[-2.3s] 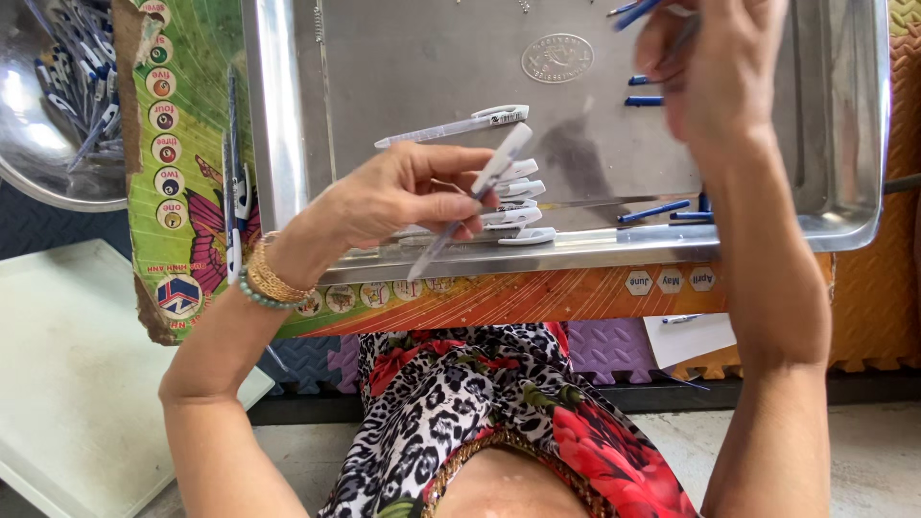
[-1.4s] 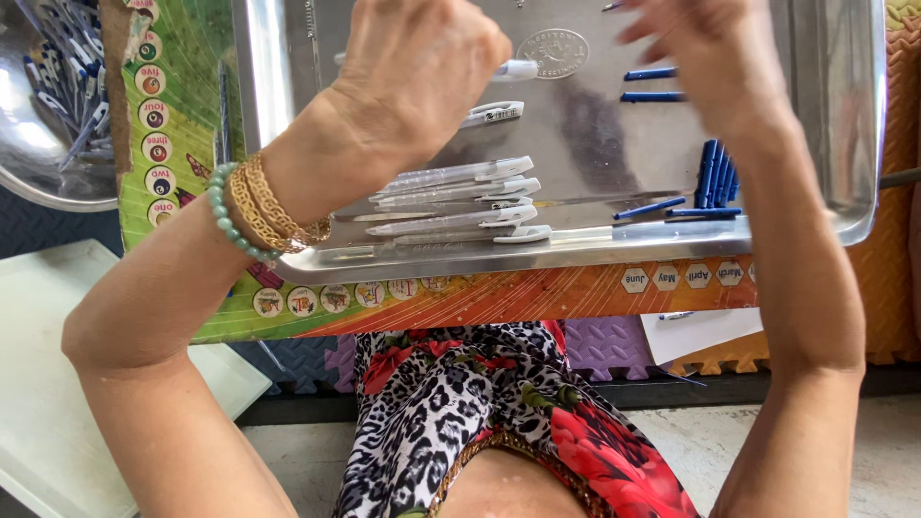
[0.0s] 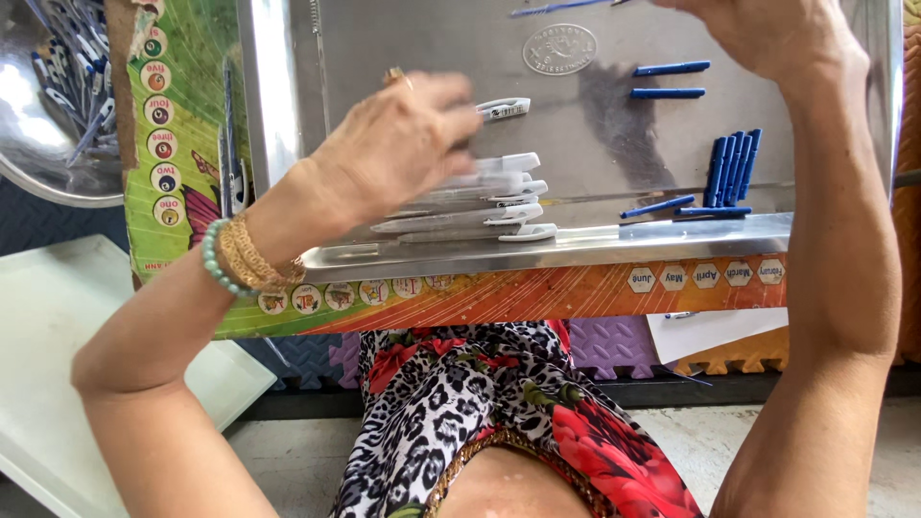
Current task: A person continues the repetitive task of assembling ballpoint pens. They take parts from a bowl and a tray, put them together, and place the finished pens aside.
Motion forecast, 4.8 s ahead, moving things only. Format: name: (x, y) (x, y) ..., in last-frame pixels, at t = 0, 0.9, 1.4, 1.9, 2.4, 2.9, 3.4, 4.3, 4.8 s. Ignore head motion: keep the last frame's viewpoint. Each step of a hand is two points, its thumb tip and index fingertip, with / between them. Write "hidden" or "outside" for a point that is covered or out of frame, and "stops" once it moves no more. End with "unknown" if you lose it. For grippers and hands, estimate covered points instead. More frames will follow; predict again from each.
white and blue ballpoint pen: hidden hidden outside (699, 52) (525, 48) (517, 25) (657, 48) (801, 51) (723, 129)
clear pen barrel with white clip: (460, 170) (431, 207) (452, 178) (458, 172) stops
clear pen with white clip: (227, 158) (227, 158) (227, 158) (227, 158) (159, 276) (143, 285) hidden (515, 155) (526, 151)
blue plastic pen plunger: hidden hidden (710, 8) (701, 29) stops
left hand: (471, 150)/(465, 105) (405, 198)/(412, 177) (413, 184)/(411, 136) (256, 135)/(227, 84) (167, 295)/(147, 272) (147, 290)/(132, 273) (347, 85)/(333, 59) (513, 176)/(541, 143) (521, 175)/(552, 128)

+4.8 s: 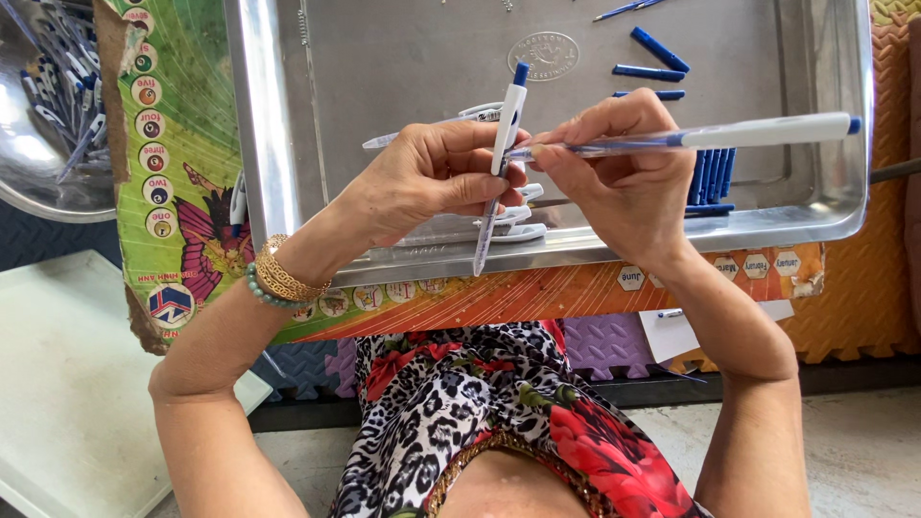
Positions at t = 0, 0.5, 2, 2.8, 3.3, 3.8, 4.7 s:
white and blue ballpoint pen: (691, 138) (554, 275) (733, 70) hidden hidden (517, 127) (690, 40)
clear pen with white clip: (499, 165) (494, 157) hidden (433, 135) stops
blue plastic pen plunger: hidden hidden hidden (624, 142) (624, 142) (531, 122) (666, 120)
right hand: (541, 155)/(578, 136) (508, 183)/(515, 191) (721, 107)/(769, 153) unknown

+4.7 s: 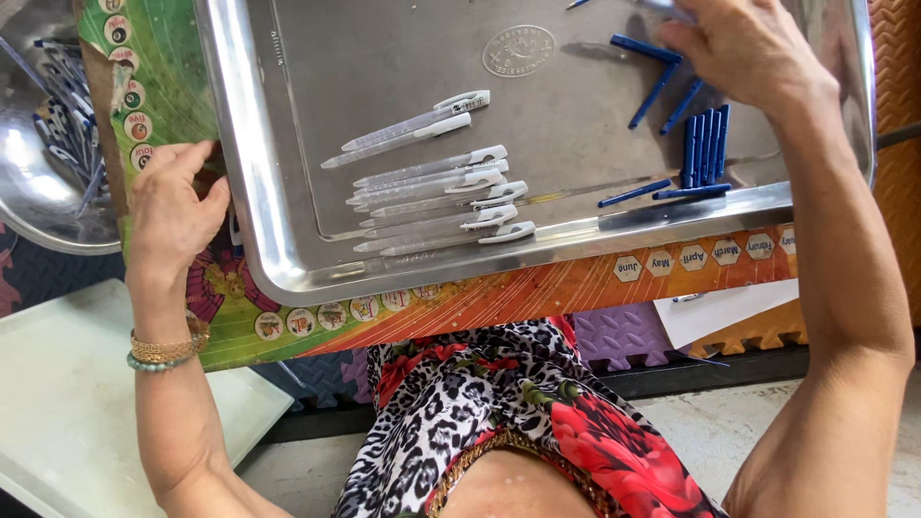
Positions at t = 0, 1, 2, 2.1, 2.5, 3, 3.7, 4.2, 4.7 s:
white and blue ballpoint pen: (669, 9) (652, 116) (638, 73) (618, 91) (654, 66) (633, 133) (534, 255) (573, 59) (672, 36)
clear pen with white clip: (230, 209) (352, 129) (447, 184) (465, 203) (459, 179) (458, 173) (455, 169) (456, 195) (447, 214)
blue plastic pen plunger: hidden hidden hidden hidden hidden hidden hidden (492, 112) (631, 32)
left hand: (223, 180)/(210, 139) (355, 151)/(359, 91) (414, 195)/(436, 165) (407, 195)/(438, 170) (468, 201)/(492, 164) (463, 193)/(487, 149) (473, 182)/(480, 129) (464, 209)/(496, 162) (463, 223)/(496, 184)
right hand: (673, 33)/(672, 3) (536, 150)/(539, 141) (547, 149)/(540, 133) (547, 148)/(539, 135) (578, 102)/(538, 118) (497, 158)/(514, 140) (473, 183)/(474, 185) (503, 116)/(482, 117) outside/(672, 7)

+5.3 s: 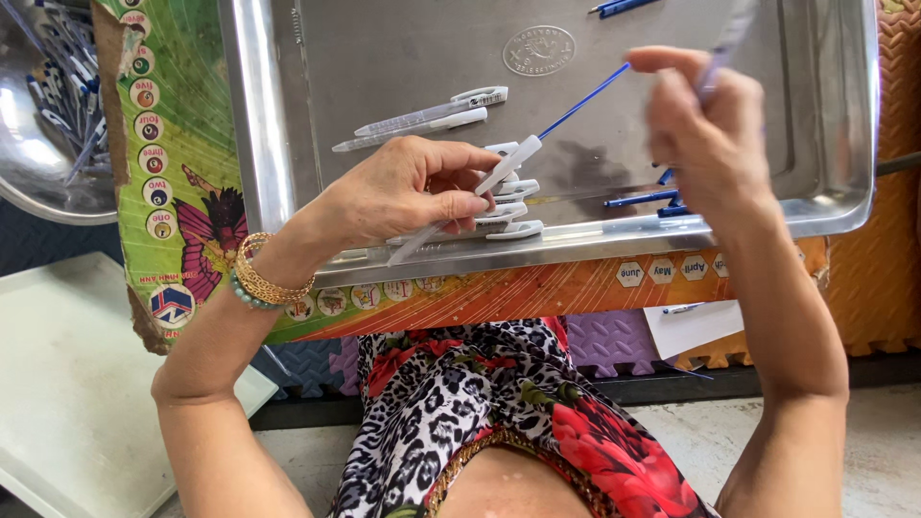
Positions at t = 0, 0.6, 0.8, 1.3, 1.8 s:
white and blue ballpoint pen: (724, 50) (704, 12) (713, 12) (797, 11) (868, 11)
clear pen with white clip: (465, 200) (403, 40) (398, 52) (434, 135) (426, 146)
blue plastic pen plunger: (647, 34) (623, 28) stops
thin blue ink refill: (583, 101) (588, 27) (588, 25) hidden hidden
left hand: (484, 205)/(515, 171) (408, 45)/(422, 74) (441, 51)/(434, 73) (483, 142)/(471, 93) (256, 94)/(228, 37)
right hand: (655, 78)/(628, 69) outside/(641, 23) outside/(648, 14) outside (837, 19)/(825, 7)

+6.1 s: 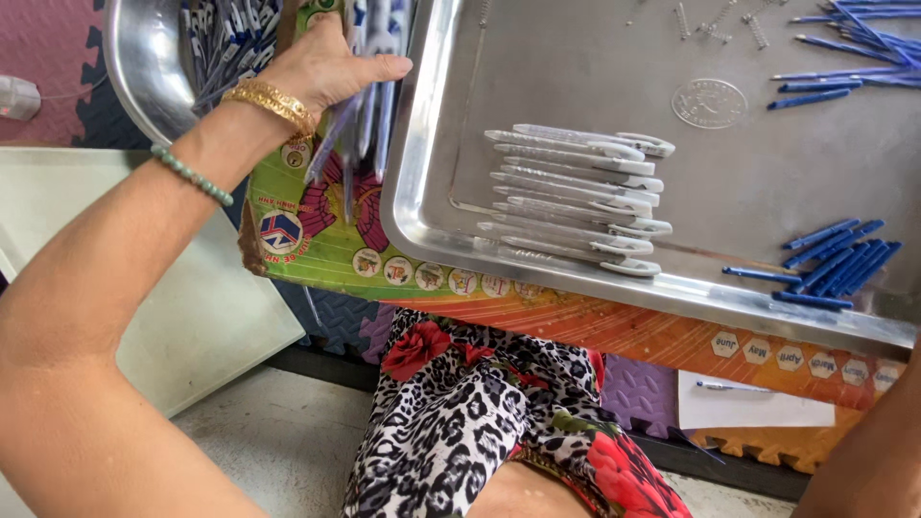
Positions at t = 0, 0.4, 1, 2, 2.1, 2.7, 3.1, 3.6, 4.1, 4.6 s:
white and blue ballpoint pen: hidden hidden outside (648, 223) (708, 225) (721, 289) (729, 302) (754, 292) (681, 205) (917, 207)
bunch of white and blue pens: (364, 79) (354, 102) (330, 172) stops
clear pen with white clip: hidden hidden (339, 119) (607, 284) (599, 280) (584, 280) (583, 280) (590, 289) (619, 312) (604, 321)
blue plastic pen plunger: hidden hidden hidden hidden hidden hidden hidden hidden (640, 246) (896, 184)
left hand: (409, 66)/(395, 55) (354, 145)/(326, 116) (333, 175)/(314, 173) (570, 293)/(582, 244) (571, 294)/(579, 237) (568, 294)/(573, 241) (565, 296)/(569, 245) (567, 297)/(583, 245) (580, 316)/(610, 260) (564, 323)/(596, 268)

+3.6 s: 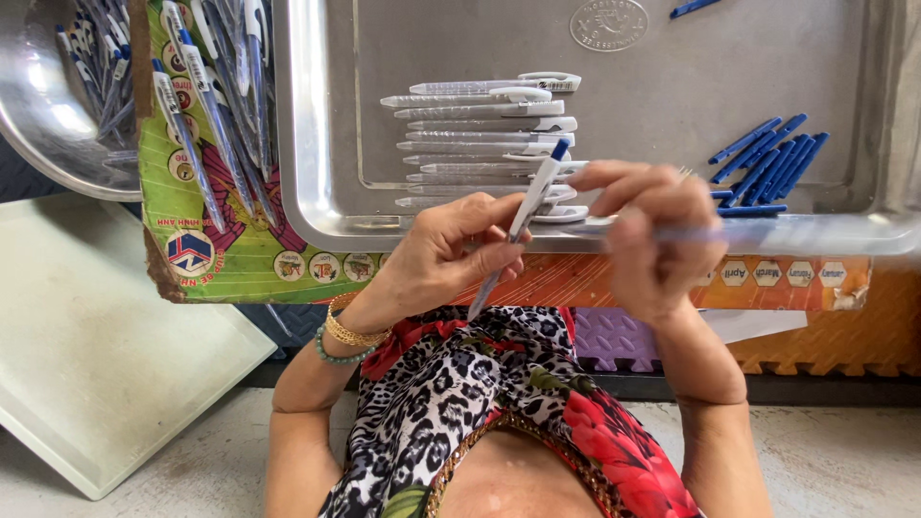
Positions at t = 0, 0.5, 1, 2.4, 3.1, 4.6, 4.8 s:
white and blue ballpoint pen: (719, 235) (644, 138) (903, 138) hidden (730, 20) (693, 163) (693, 172)
clear pen with white clip: (518, 227) (551, 253) (532, 265) hidden (470, 110) stops
white and blue ballpoint pen: hidden hidden hidden hidden (210, 15) (489, 145) (502, 164)
blue plastic pen plunger: hidden (597, 187) (881, 114) (792, 141) stops
left hand: (518, 250)/(536, 190) (532, 271)/(565, 205) (515, 279)/(550, 216) (480, 21)/(476, 9) (227, 21)/outside (480, 183)/(504, 142) (495, 193)/(526, 153)
right hand: (597, 214)/(591, 214) (604, 186)/(576, 178) outside/(882, 108) outside/(875, 20) (686, 64)/(670, 40) (557, 172)/(581, 152) (559, 169)/(588, 154)

